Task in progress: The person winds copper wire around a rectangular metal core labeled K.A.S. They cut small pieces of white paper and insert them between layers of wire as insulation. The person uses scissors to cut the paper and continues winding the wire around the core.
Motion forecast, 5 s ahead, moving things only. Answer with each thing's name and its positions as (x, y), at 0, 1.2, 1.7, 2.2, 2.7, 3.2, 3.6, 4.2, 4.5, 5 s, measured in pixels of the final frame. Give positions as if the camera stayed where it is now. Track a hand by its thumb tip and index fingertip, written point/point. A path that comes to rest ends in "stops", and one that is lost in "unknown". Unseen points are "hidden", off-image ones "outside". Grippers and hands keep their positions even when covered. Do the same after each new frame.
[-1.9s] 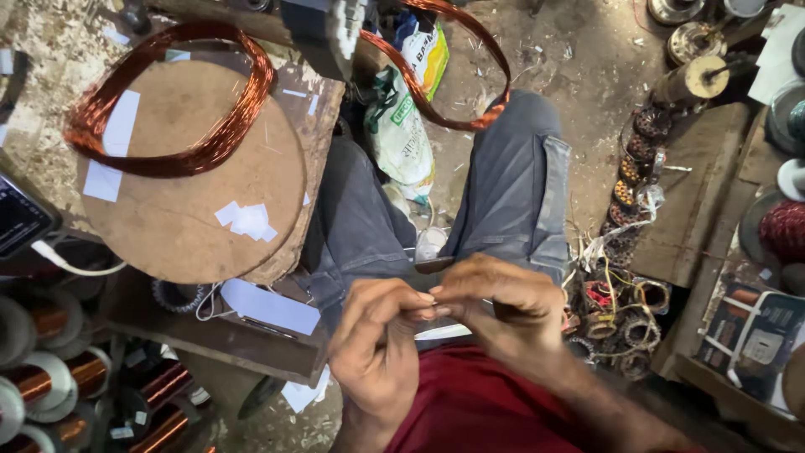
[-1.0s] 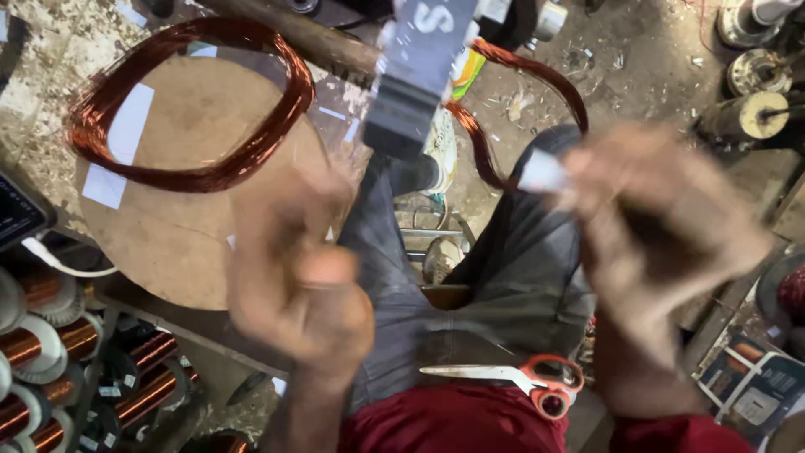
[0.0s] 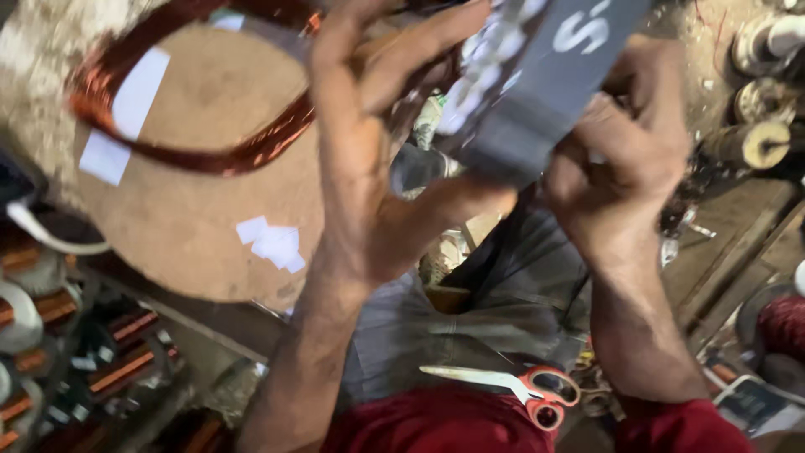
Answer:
copper wire coil: (531, 168) (531, 168) (531, 168) (531, 168) (531, 168) (531, 168) (531, 168) (531, 168) (536, 118) (535, 91)
small white paper piece: hidden (355, 230) (398, 289) (400, 300) (438, 287) hidden hidden hidden hidden hidden
left hand: (518, 194)/(380, 2) (267, 286)/(246, 280) (359, 329)/(350, 300) (370, 330)/(360, 309) (393, 300)/(372, 280) (466, 173)/(358, 8) (446, 100)/(316, 6) (464, 148)/(415, 69) (468, 192)/(475, 147) (445, 192)/(453, 161)
right hand: (572, 100)/(556, 76) (383, 233)/(356, 221) (431, 286)/(437, 255) (424, 289)/(426, 276) (468, 265)/(472, 262) (529, 108)/(542, 86) (501, 75)/(524, 37) (493, 198)/(542, 98) (515, 225)/(548, 169) (543, 200)/(555, 179)

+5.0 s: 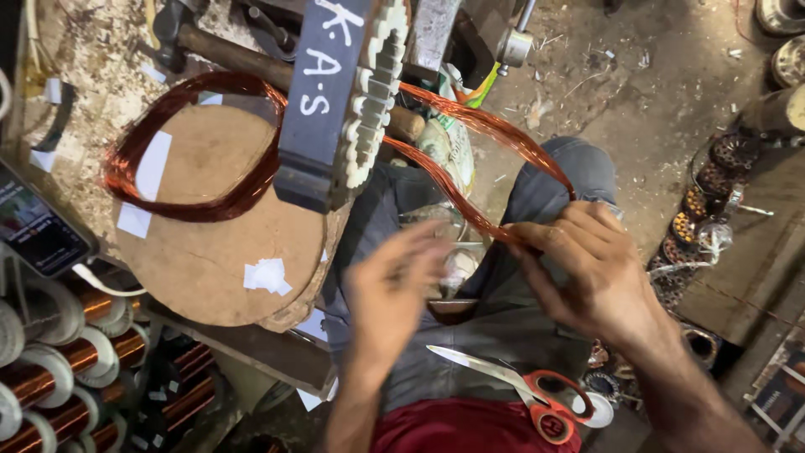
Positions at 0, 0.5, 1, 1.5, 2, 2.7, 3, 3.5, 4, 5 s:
copper wire coil: (478, 164) (474, 189) (467, 187) (449, 200) (444, 189) (458, 201) (437, 202) (466, 170) (461, 190) (447, 135)
left hand: (430, 255)/(434, 226) (462, 285)/(416, 222) (511, 296)/(484, 285) (504, 287)/(457, 291) (497, 280)/(465, 278) (486, 287)/(463, 270) (486, 285)/(462, 279) (458, 284)/(447, 240) (381, 146)/(295, 129) (310, 141)/(338, 147)
right hand: (518, 250)/(520, 232) (522, 265)/(518, 249) (567, 260)/(568, 210) (550, 248)/(549, 244) (544, 259)/(547, 248) (526, 256)/(538, 246) (707, 144)/(694, 154) (460, 285)/(465, 223) (517, 288)/(532, 268) (437, 213)/(372, 143)

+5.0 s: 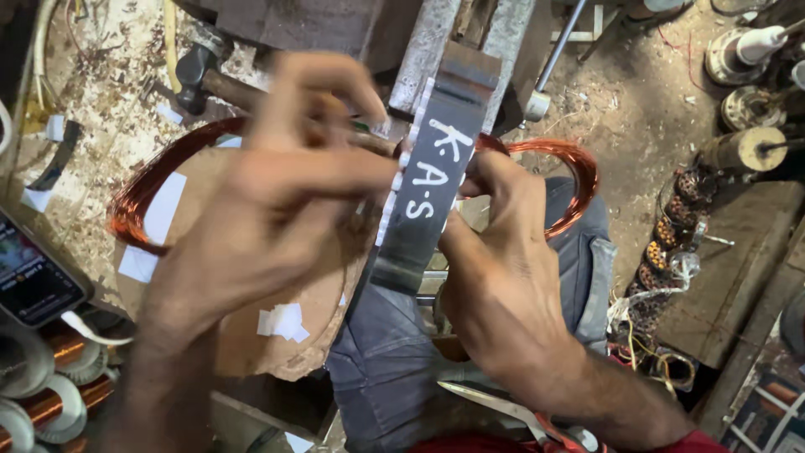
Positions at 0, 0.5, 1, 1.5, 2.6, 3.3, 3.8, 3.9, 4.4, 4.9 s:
copper wire coil: (516, 182) (422, 176) (408, 179) (420, 190) (432, 190) (523, 218) (507, 205) (514, 202) (502, 207) (502, 225)
left hand: (362, 185)/(395, 192) (387, 168)/(378, 158) (371, 177)/(382, 175) (391, 211)/(414, 192) (407, 157)/(422, 136) (389, 148)/(422, 135) (377, 194)/(379, 158) (383, 199)/(369, 168) (431, 264)/(389, 202) (443, 229)/(411, 207)
right hand: (481, 251)/(423, 186) (499, 243)/(513, 215) (502, 267)/(514, 235) (499, 195)/(540, 158) (531, 195)/(544, 180) (501, 285)/(515, 248) (594, 303)/(576, 259) (681, 320)/(622, 254) (588, 218)/(553, 153) (528, 312)/(537, 279)

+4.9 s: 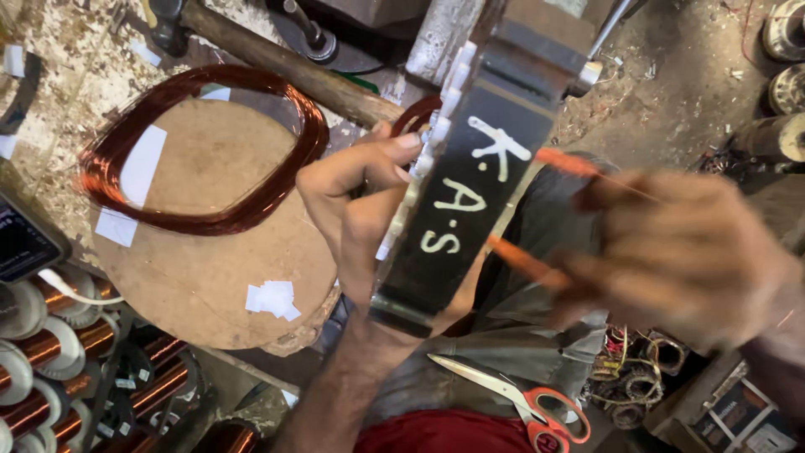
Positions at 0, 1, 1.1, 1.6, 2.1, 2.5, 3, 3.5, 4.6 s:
copper wire coil: (541, 208) (456, 95) (434, 122) (483, 106) (483, 129) (487, 128) (450, 134) (512, 77) (512, 77)
left hand: (480, 212)/(446, 185) (401, 195)/(454, 157) (405, 165)/(440, 157) (458, 195)/(469, 166) (462, 205)/(483, 161) (488, 191)/(480, 170) (451, 196)/(461, 157) (322, 250)/(342, 226) (365, 440)/(319, 413)
right hand: (558, 308)/(573, 273) (528, 178)/(573, 143) (519, 168)/(559, 130) (545, 206)/(581, 191) (548, 233)/(587, 208) (540, 241)/(579, 194) (547, 208)/(563, 189) (517, 245)/(532, 231) (422, 358)/(420, 340)

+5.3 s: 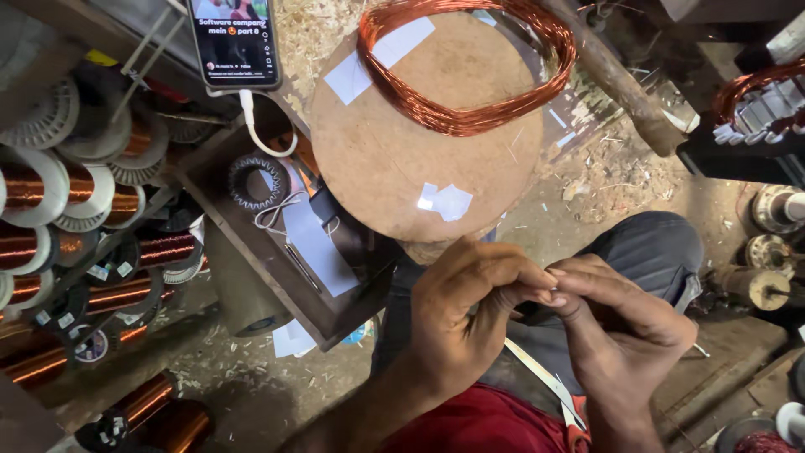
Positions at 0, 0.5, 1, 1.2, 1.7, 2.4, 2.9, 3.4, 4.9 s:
copper wire coil: (757, 88) (757, 88) (757, 88) (757, 88) (632, 103) (650, 103) (636, 112) (641, 111) (712, 173)
small white paper piece: (553, 291) (557, 283) (716, 256) (708, 202) hidden hidden hidden hidden hidden
left hand: (537, 280)/(541, 273) (551, 286)/(554, 261) (587, 134)/(605, 103) (684, 111)/(705, 14) (686, 94)/(716, 64) (694, 107)/(732, 66) (673, 102)/(697, 71) (692, 103)/(726, 60) (723, 135)/(753, 100)
right hand: (547, 289)/(556, 280) (569, 280)/(568, 266) (710, 260)/(741, 243) (713, 233)/(751, 214) (697, 215)/(730, 181) (699, 187)/(763, 157) (661, 224)/(709, 203) (701, 223)/(764, 199) (750, 164)/(791, 145)

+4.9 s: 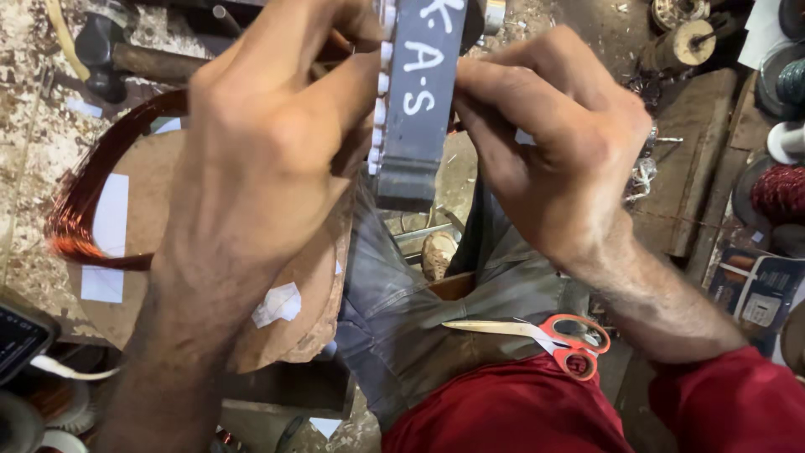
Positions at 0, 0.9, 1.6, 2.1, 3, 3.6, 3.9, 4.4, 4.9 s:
copper wire coil: (455, 101) (418, 108) (432, 132) (349, 56) (349, 56) (349, 56) (349, 56) (349, 56) (409, 73)
small white paper piece: hidden hidden hidden hidden (294, 383) (303, 378) (318, 378) (376, 322) (406, 35)
left hand: (396, 99)/(383, 53) (380, 87)/(379, 33) (365, 72)/(347, 48) (127, 190)/(128, 178) (279, 419)/(255, 398) (281, 398)/(261, 398) (295, 389)/(277, 386) (353, 298)/(319, 293) (317, 23)/(315, 34)
right hand: (459, 92)/(462, 62) (487, 58)/(484, 47) (462, 85)/(483, 81) (391, 273)/(373, 271) (325, 366)/(312, 345) (333, 355)/(320, 347) (359, 345)/(333, 346) (403, 301)/(386, 298) (431, 67)/(434, 48)

